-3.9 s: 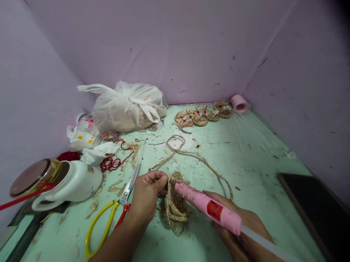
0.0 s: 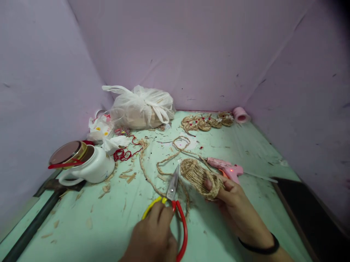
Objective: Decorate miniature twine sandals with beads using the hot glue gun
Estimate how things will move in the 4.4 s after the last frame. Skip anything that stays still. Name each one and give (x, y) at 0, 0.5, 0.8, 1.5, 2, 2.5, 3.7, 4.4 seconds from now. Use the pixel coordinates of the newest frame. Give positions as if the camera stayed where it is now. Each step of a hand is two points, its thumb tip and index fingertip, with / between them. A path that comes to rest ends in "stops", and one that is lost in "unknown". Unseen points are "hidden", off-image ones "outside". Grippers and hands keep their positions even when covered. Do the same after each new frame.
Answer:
undecorated twine sandal: (201, 179) (185, 177) (185, 172) (182, 173) (180, 175) (180, 174) (180, 178) (180, 178)
left hand: (163, 234)/(176, 219) (167, 180)/(168, 172) (171, 174)/(171, 174) (167, 173)/(171, 177) (166, 175)/(169, 179) (166, 175)/(169, 179) stops
right hand: (204, 181)/(201, 179) (194, 181)/(188, 176) (194, 174)/(188, 171) (191, 174)/(185, 176) (193, 176)/(188, 179) (192, 176)/(186, 178) (194, 180)/(187, 181) (194, 182)/(187, 181)

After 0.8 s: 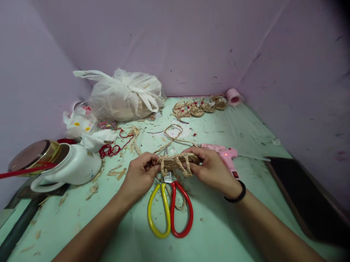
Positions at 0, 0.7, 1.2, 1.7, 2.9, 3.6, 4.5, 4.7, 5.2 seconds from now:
undecorated twine sandal: (177, 163) (174, 164) (173, 166) (173, 166) (173, 170) (173, 170) (177, 157) (170, 157) (160, 165)
left hand: (162, 167)/(162, 167) (159, 166)/(163, 169) (157, 168)/(161, 172) (158, 168)/(161, 172) (157, 170)/(164, 173) (158, 169)/(164, 172) (162, 174)/(161, 185) (162, 178)/(163, 183) (152, 175)/(157, 173)
right hand: (187, 164)/(180, 161) (184, 164)/(177, 166) (186, 166)/(181, 170) (185, 166)/(179, 169) (188, 170)/(180, 172) (187, 171)/(180, 172) (177, 164)/(176, 158) (178, 171)/(171, 159) (160, 184)/(153, 167)

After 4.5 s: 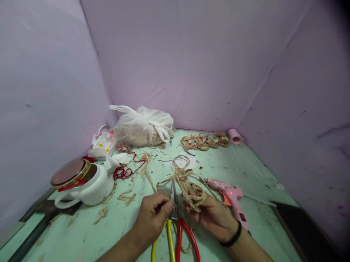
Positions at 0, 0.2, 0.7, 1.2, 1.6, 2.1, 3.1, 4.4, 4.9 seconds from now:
undecorated twine sandal: (189, 189) (184, 189) (174, 195) (176, 206) (190, 197) (203, 192) (209, 192) (200, 190) (196, 204)
red and yellow scissors: (174, 218) (174, 218) (174, 218) (174, 218) (175, 219) (167, 215) (149, 187) (156, 207) (177, 218)
left hand: (175, 204)/(172, 216) (175, 208)/(174, 215) (165, 204)/(169, 203) (169, 204)/(170, 208) (172, 245)/(173, 217) (148, 242)/(156, 220) (150, 202)/(145, 200) (160, 208)/(162, 195) (176, 235)/(177, 215)
right hand: (190, 196)/(188, 190) (191, 203)/(184, 190) (175, 214)/(169, 196) (179, 205)/(174, 201) (190, 191)/(187, 185) (202, 184)/(197, 180) (209, 186)/(202, 176) (204, 181)/(201, 169) (192, 200)/(194, 187)

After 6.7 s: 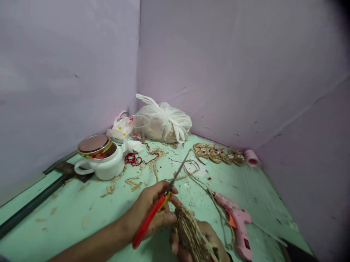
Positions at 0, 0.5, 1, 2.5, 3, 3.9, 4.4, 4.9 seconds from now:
undecorated twine sandal: (192, 234) (178, 232) (206, 193) (199, 194) (193, 196) (176, 203) (183, 210) (200, 197)
red and yellow scissors: (166, 194) (161, 182) (164, 190) (147, 175) (148, 168) stops
loose braided twine: (189, 175) (189, 175) (189, 175) (189, 175) (189, 175) (189, 175) (189, 175) (179, 176)
left hand: (178, 217)/(176, 194) (175, 201)/(170, 185) (157, 196)/(167, 180) (147, 178)/(148, 172) (154, 169)/(151, 169) (173, 205)/(172, 206) (179, 216)/(172, 218) (173, 193)/(177, 187)
right hand: (182, 237)/(172, 245) (190, 209)/(183, 227) (210, 193)/(206, 185) (197, 205)/(193, 192) (199, 201)/(193, 194) (205, 210)/(198, 197) (195, 207)/(186, 202) (200, 201)/(196, 193)

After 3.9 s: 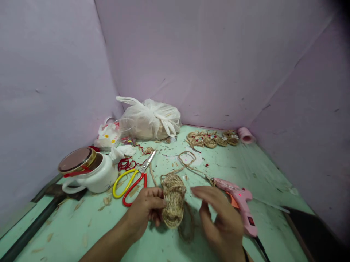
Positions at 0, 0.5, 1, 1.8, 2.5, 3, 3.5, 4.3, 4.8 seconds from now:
pink hot glue gun: (238, 196) (238, 196) (238, 196) (238, 196) (242, 192) (219, 186) stops
undecorated twine sandal: (173, 199) (180, 205) (194, 189) (198, 198) (180, 202) stops
loose braided twine: (185, 166) (185, 166) (176, 171) (176, 151) (177, 156) stops
left hand: (169, 203)/(169, 204) (178, 212)/(171, 216) (168, 191)/(173, 183) (162, 129)/(159, 124) (165, 183)/(164, 184) (169, 190)/(163, 201) (174, 199)/(166, 206) (173, 197)/(163, 205) (170, 213)/(161, 222)
right hand: (201, 200)/(191, 190) (191, 199)/(182, 196) (194, 193)/(191, 185) (204, 201)/(198, 193) (236, 211)/(232, 207) unknown

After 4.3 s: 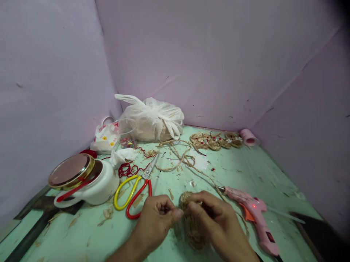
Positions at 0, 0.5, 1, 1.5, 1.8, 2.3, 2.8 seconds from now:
left hand: (186, 211)/(174, 220) (184, 230)/(175, 243) (157, 192)/(158, 208) (168, 195)/(169, 219) (171, 199)/(172, 218) (172, 196)/(168, 218) unknown
right hand: (191, 201)/(195, 218) (185, 223)/(188, 238) (242, 192)/(242, 194) (205, 169)/(202, 168) (139, 168)/(131, 160) (197, 118)/(196, 119) (123, 138)/(124, 134)

